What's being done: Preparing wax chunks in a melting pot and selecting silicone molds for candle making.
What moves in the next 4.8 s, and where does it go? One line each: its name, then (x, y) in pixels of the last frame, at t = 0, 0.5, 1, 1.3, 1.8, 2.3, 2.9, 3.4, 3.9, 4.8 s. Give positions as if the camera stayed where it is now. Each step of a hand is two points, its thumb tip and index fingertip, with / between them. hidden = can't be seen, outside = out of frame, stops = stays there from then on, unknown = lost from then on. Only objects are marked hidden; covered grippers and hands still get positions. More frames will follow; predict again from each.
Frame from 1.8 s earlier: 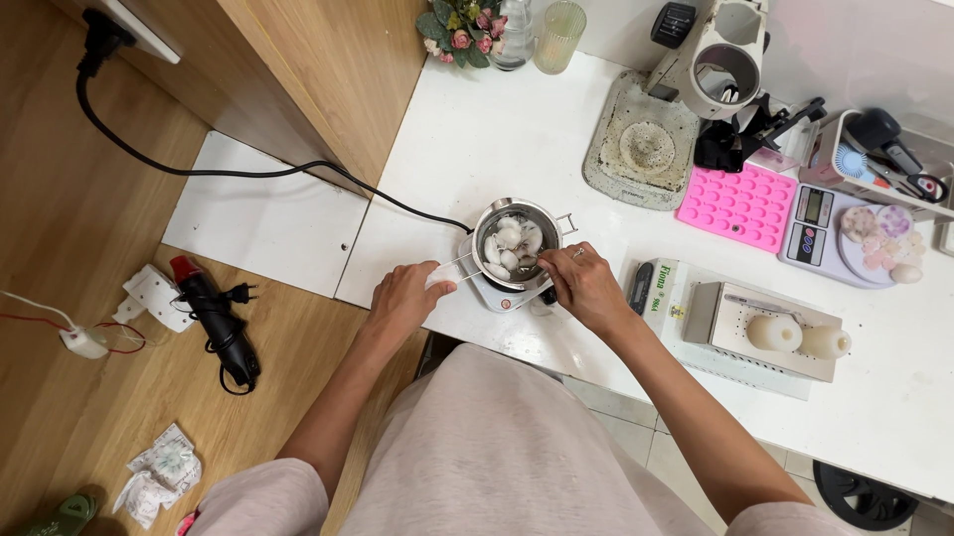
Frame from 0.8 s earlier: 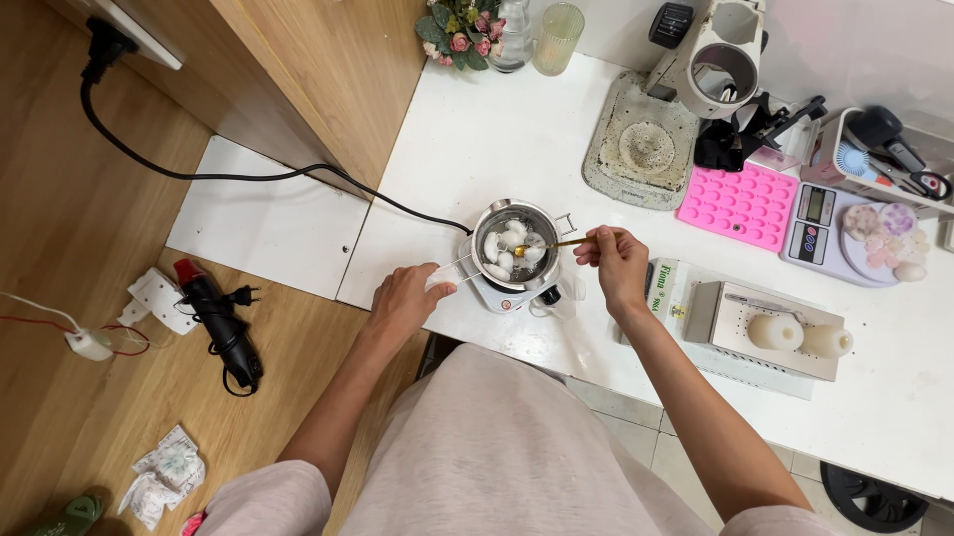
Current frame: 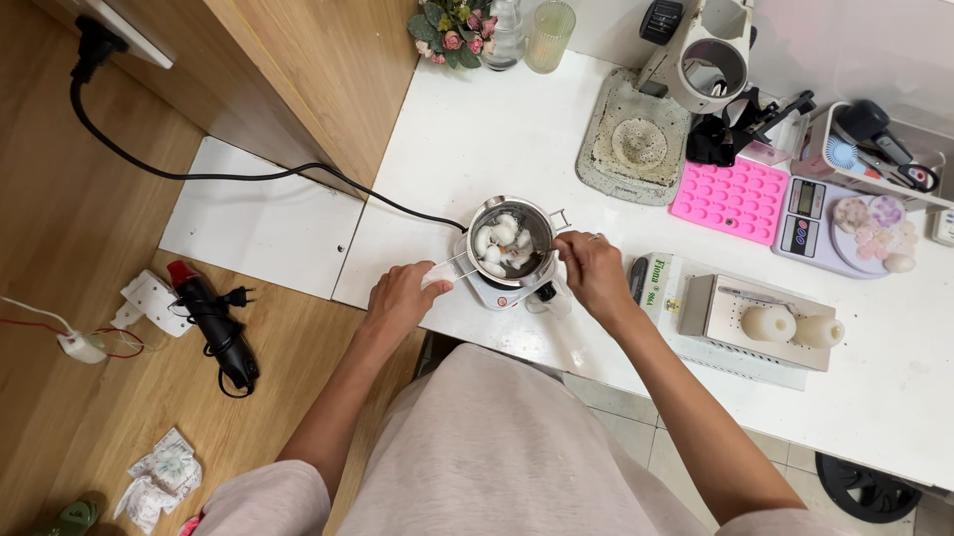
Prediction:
small gold spoon: (537, 250) (532, 250) (526, 250) (528, 250) (523, 246) (517, 253) stops
right hand: (561, 241)/(561, 241) (542, 244)/(546, 244) (535, 243)/(541, 246) (546, 239)/(546, 242) (532, 239)/(531, 238) (523, 246)/(521, 244) (520, 250)/(519, 249) (517, 252)/(518, 249) (516, 255)/(517, 252) (525, 250)/(523, 250)

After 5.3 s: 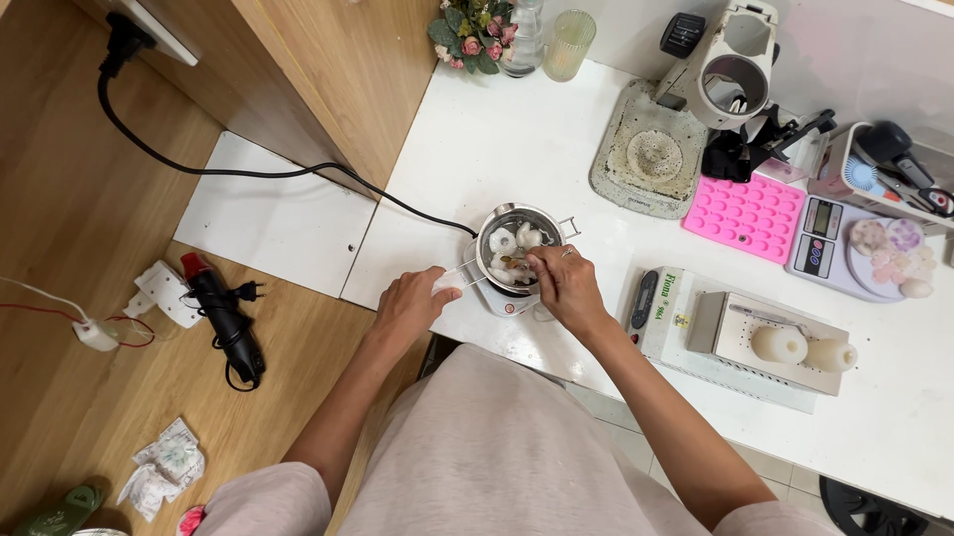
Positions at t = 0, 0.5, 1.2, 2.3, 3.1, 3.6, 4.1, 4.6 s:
right hand: (530, 257)/(530, 257) (527, 256)/(527, 258) (542, 248)/(538, 250) (532, 257)/(531, 260) (551, 241)/(544, 245) (551, 241)/(545, 243) (561, 237)/(550, 242) (531, 254)/(529, 257)

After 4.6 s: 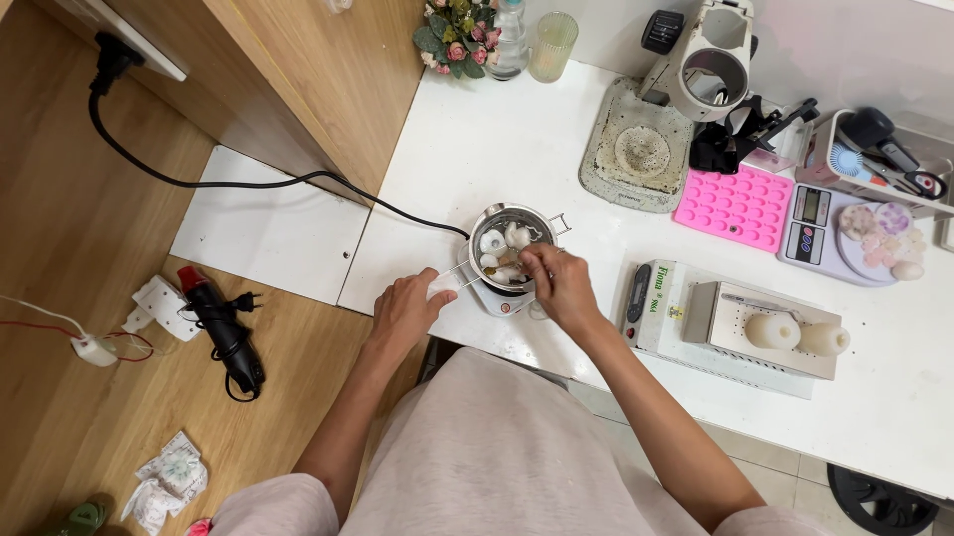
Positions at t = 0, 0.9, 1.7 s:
right hand: (524, 256)/(522, 258) (528, 262)/(529, 262) (542, 270)/(538, 270)

